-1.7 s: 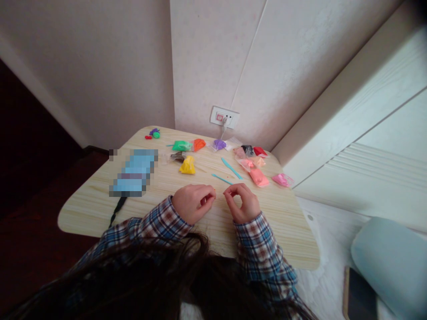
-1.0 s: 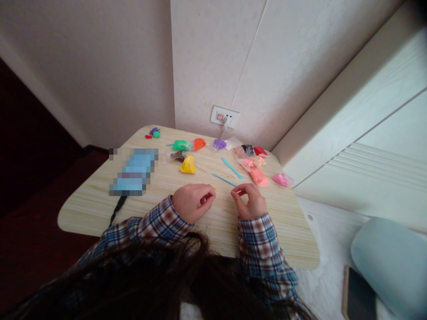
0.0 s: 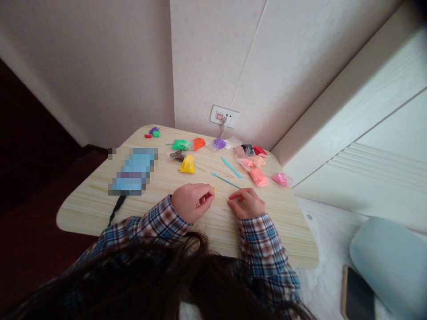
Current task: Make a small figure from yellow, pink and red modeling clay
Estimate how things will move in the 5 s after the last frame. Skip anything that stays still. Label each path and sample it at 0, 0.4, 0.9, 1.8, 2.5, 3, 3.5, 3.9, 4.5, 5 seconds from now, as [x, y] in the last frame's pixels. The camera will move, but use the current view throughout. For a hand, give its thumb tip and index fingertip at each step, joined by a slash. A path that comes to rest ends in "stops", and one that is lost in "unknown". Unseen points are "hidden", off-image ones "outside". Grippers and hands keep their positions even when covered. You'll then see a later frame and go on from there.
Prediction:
tiny bit of yellow clay: [228, 202] [229, 195] [215, 198] [217, 196] [217, 196] [217, 197] [217, 197] [218, 198] [229, 197] [230, 198]
right hand: [229, 200]/[230, 200] [233, 193]/[230, 197] [216, 199]/[216, 201] [217, 199]/[216, 202] [218, 199]/[216, 202] [218, 199]/[217, 202] [220, 199]/[218, 199] [220, 198]/[220, 200] [232, 193]/[230, 200] [235, 193]/[232, 199]

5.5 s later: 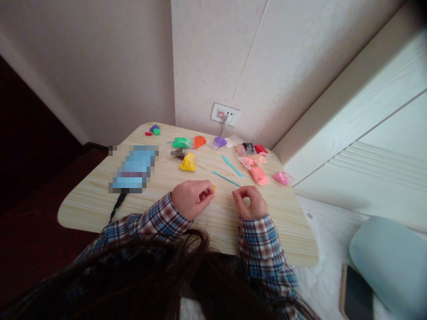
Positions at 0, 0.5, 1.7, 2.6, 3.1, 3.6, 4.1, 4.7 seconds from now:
tiny bit of yellow clay: [234, 191] [228, 198] [226, 201] [221, 192] [216, 195] stops
right hand: [234, 192]/[235, 197] [230, 196]/[230, 198] [228, 200]/[227, 200] [226, 194]/[222, 194] [217, 196]/[217, 200] stops

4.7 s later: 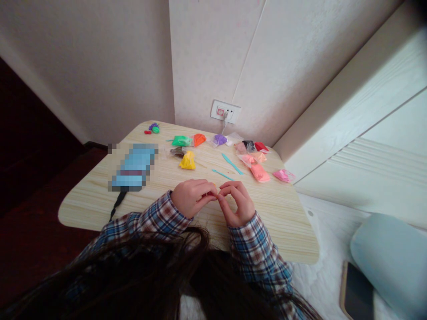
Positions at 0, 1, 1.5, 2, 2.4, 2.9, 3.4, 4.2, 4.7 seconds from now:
tiny bit of yellow clay: [218, 195] [223, 192] [227, 191] [224, 194] [219, 198] [219, 195] stops
right hand: [220, 196]/[218, 199] [225, 193]/[224, 195] [230, 190]/[230, 194] [227, 193]/[227, 194] [220, 198]/[222, 198] [222, 198]/[222, 197] [218, 196]/[216, 197] stops

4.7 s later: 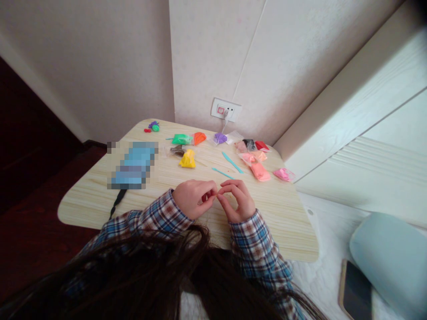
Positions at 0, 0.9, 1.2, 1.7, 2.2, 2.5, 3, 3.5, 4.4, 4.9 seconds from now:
tiny bit of yellow clay: [218, 193] [224, 191] [222, 193] [221, 194] [221, 193] [221, 193] [222, 192] [223, 191] [226, 194] [230, 191]
right hand: [219, 195]/[219, 196] [227, 191]/[227, 193] [227, 195]/[223, 194] [225, 197]/[222, 194] [227, 192]/[222, 194] [229, 195]/[222, 194] [229, 193]/[222, 193] [229, 193]/[223, 194] [233, 189]/[227, 189] [244, 188]/[239, 184]

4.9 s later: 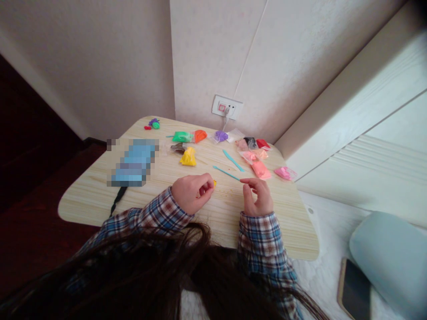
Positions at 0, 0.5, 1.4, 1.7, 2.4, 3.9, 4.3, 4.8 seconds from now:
tiny bit of yellow clay: [230, 189] [234, 186] [220, 192] [219, 194] [219, 194] [219, 193] [220, 194] [222, 191]
left hand: [211, 190]/[212, 191] [211, 189]/[212, 190] [217, 194]/[216, 194] [217, 194]/[214, 196] [217, 195]/[215, 196] [217, 194]/[214, 195] [220, 193]/[215, 194] [217, 196]/[217, 197]
right hand: [245, 186]/[240, 183] [236, 189]/[235, 188] [223, 193]/[221, 193] [220, 195]/[219, 194] [221, 194]/[221, 196] [222, 194]/[221, 196] [221, 195]/[221, 196] [224, 196]/[225, 197]

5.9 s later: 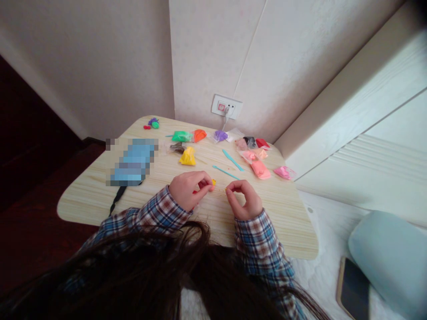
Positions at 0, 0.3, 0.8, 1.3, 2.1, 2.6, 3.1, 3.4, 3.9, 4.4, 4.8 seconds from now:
tiny bit of yellow clay: [226, 188] [225, 189] [224, 189] [224, 190] [219, 190] stops
left hand: [211, 186]/[211, 187] [201, 184]/[202, 185] [197, 182]/[202, 180] [200, 183]/[199, 186] [217, 192]/[214, 190] stops
right hand: [228, 191]/[228, 192] [228, 191]/[227, 192] [228, 191]/[226, 192] [228, 191]/[226, 193] [222, 192]/[221, 193] [220, 192]/[218, 194] [220, 193]/[219, 195] [220, 194]/[218, 193] [221, 193]/[219, 197] stops

